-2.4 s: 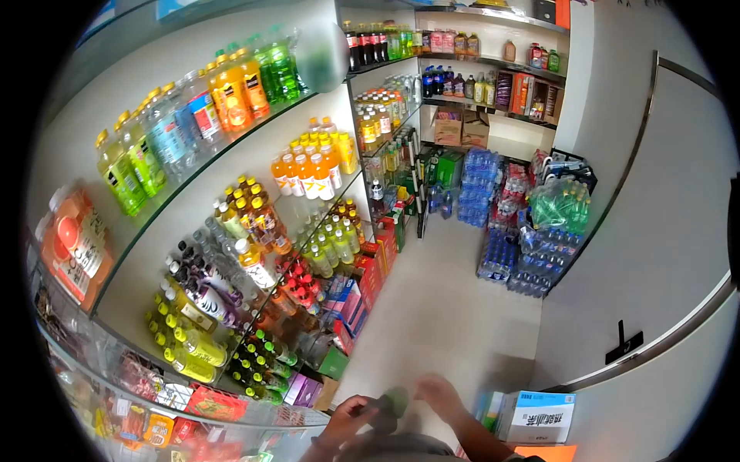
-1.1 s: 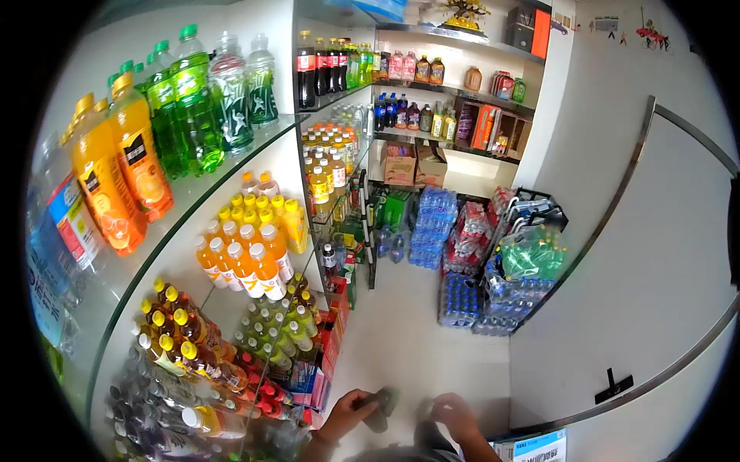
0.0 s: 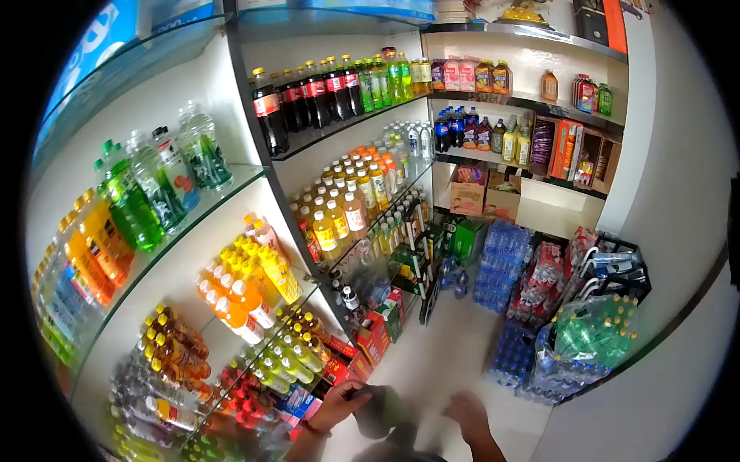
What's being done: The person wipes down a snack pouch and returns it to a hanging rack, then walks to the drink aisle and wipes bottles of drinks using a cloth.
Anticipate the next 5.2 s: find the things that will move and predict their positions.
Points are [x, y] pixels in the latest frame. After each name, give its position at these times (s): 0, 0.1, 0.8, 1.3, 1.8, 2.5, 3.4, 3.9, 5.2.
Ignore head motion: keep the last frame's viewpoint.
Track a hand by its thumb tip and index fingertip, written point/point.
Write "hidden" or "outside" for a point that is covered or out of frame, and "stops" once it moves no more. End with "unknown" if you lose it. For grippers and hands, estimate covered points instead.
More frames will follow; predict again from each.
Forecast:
green and grey cleaning cloth: [379, 409] [381, 389] [395, 257] [415, 190] [418, 144] [349, 131] [325, 144] [317, 140] [293, 144]
left hand: [366, 398]/[366, 391] [374, 380]/[374, 375] [395, 252]/[397, 248] [408, 189]/[409, 181] [360, 135]/[358, 119] [335, 137]/[327, 127] [334, 147]/[317, 139] [338, 143]/[330, 135] [335, 141]/[330, 127]
right hand: [454, 405]/[454, 398] [456, 391]/[458, 385] [432, 273]/[433, 271] [416, 200]/[409, 200] [419, 144]/[415, 141] [355, 141]/[347, 127] [325, 123]/[316, 133] [316, 126]/[315, 134] [296, 136]/[293, 145]

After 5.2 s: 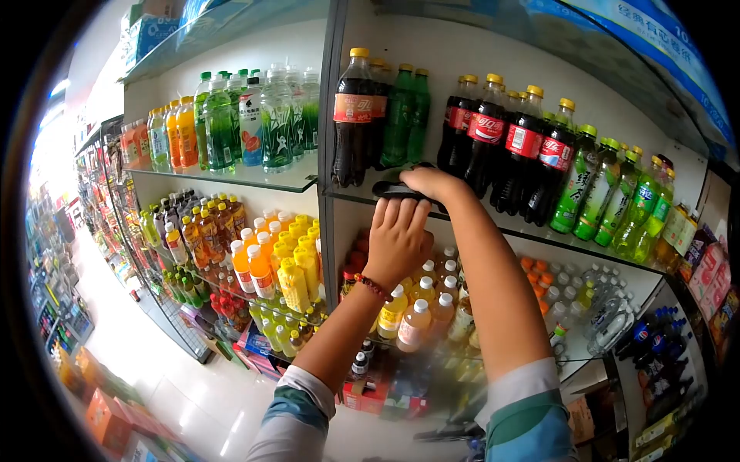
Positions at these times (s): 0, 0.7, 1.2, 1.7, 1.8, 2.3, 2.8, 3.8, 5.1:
green and grey cleaning cloth: [399, 186] [397, 187] [390, 186] [393, 184] [397, 184] [442, 211] [490, 241] [580, 358] [579, 345]
left hand: [421, 230]/[426, 203] [428, 234]/[426, 206] [430, 230]/[428, 205] [423, 229]/[428, 203] [421, 229]/[425, 203] [428, 229]/[408, 196] [444, 229]/[433, 189] [426, 218]/[422, 199] [432, 315]/[429, 305]
right hand: [403, 178]/[407, 188] [407, 185]/[410, 184] [400, 183]/[399, 186] [402, 185]/[398, 188] [407, 191]/[404, 190] [424, 217]/[447, 201] [468, 257]/[491, 227] [577, 358]/[585, 348] [566, 338]/[573, 330]

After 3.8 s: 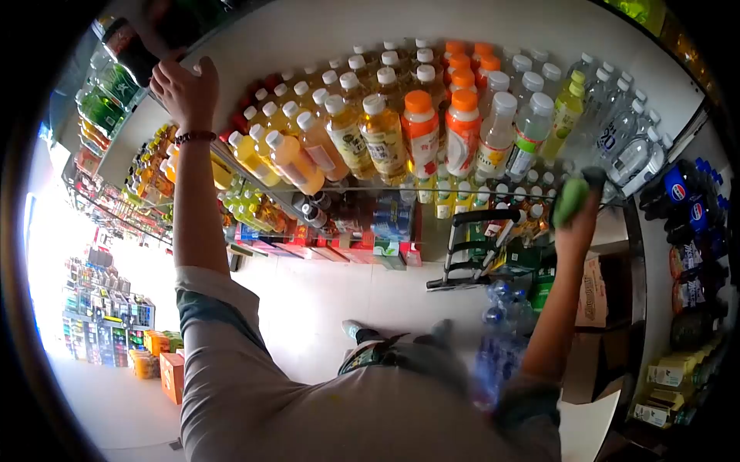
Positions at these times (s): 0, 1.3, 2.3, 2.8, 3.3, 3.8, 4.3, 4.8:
green and grey cleaning cloth: [573, 199] [580, 177] [579, 176] [562, 174] [558, 181] [542, 190] [455, 200] [465, 203]
left hand: [201, 59]/[177, 52] [244, 152]/[225, 144] [308, 180]/[296, 182] [310, 200]/[294, 181] [311, 210]/[294, 185] stops
right hand: [568, 199]/[582, 184] [556, 163]/[570, 152] [558, 162]/[568, 151] [557, 164]/[570, 154] [558, 177]/[570, 166] [544, 200]/[553, 186] [469, 208]/[479, 190] [473, 211]/[486, 190]

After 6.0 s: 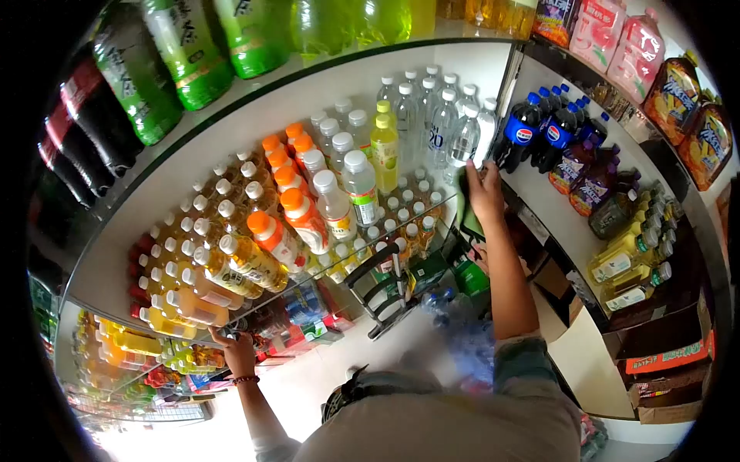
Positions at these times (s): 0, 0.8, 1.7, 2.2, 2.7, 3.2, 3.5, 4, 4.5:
green and grey cleaning cloth: [466, 206] [444, 215] [370, 395] [348, 412] [346, 395] [416, 335] [341, 347] [337, 347] [354, 381]
clear pH 9.0 water bottle: [465, 139] [464, 153] [327, 342] [316, 346] [335, 333] [339, 348] [344, 349] stops
left hand: [241, 334]/[209, 326] [264, 364]/[252, 347] [306, 328]/[346, 328] [288, 332]/[332, 337] [334, 344]/[343, 318] [334, 351]/[352, 334] [321, 330]/[345, 325] [318, 328]/[347, 325] [323, 321]/[355, 330]
right hand: [470, 169]/[479, 165] [440, 183]/[471, 169] [383, 369]/[379, 366] [332, 408]/[327, 392] [335, 403]/[352, 369] [421, 331]/[430, 313] [347, 369]/[343, 353] [341, 369]/[338, 355] [355, 403]/[357, 391]

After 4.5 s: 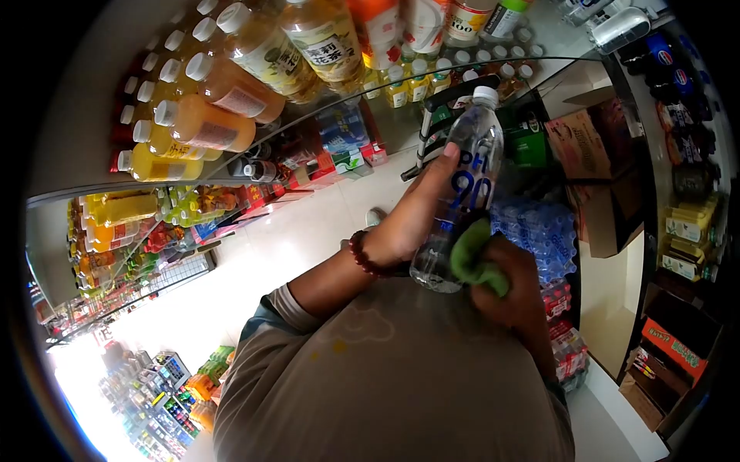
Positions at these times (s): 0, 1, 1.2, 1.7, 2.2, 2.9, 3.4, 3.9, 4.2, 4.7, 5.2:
green and grey cleaning cloth: [474, 252] [508, 212] [502, 210] [528, 197] [502, 204] [504, 208] [519, 206] [531, 203] [495, 196] [537, 187] [479, 241]
clear pH 9.0 water bottle: [460, 193] [466, 199] [464, 198] [470, 201] [460, 194] [463, 199] [471, 201] [466, 209] [467, 212] [473, 223] [451, 178]
left hand: [447, 144]/[486, 170] [453, 149]/[485, 180] [453, 147]/[486, 177] [453, 156]/[482, 181] [440, 155]/[465, 171] [437, 166]/[458, 176] [468, 176]/[471, 174] [458, 183]/[492, 193] [455, 178]/[484, 191] [466, 190]/[480, 185] [466, 162]/[467, 149]
right hand: [471, 288]/[475, 268] [500, 224]/[500, 221] [491, 231]/[492, 230] [523, 192]/[520, 192] [494, 208]/[491, 205] [499, 207]/[494, 203] [509, 204]/[504, 197] [531, 196]/[532, 180] [484, 231]/[497, 208] [531, 187]/[536, 179] [439, 274]/[453, 221]

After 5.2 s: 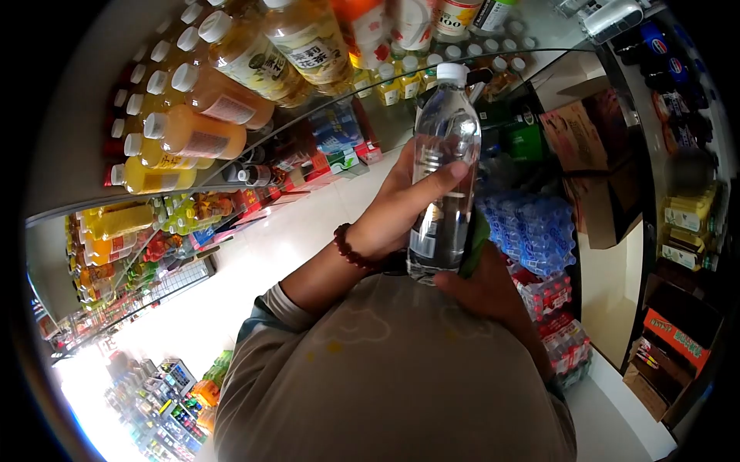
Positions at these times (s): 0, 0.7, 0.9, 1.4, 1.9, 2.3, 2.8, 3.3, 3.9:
green and grey cleaning cloth: [475, 240] [429, 263] [427, 263] [516, 229] [478, 191] [505, 224] [425, 282] [567, 223] [427, 261]
clear pH 9.0 water bottle: [444, 179] [488, 197] [486, 197] [469, 191] [462, 191] [473, 141] [478, 187] [436, 180] [375, 139]
left hand: [458, 162]/[459, 148] [516, 208]/[511, 138] [510, 223]/[506, 133] [490, 219]/[485, 127] [463, 146]/[470, 133] [466, 109]/[462, 100] [505, 200]/[510, 140] [441, 187]/[463, 116] [309, 206]/[367, 54]
right hand: [435, 276]/[448, 221] [498, 286]/[462, 232] [502, 278]/[462, 234] [552, 209]/[524, 193] [477, 229]/[487, 201] [445, 249]/[488, 182] [502, 296]/[451, 230] [630, 214]/[598, 176] [424, 311]/[446, 298]

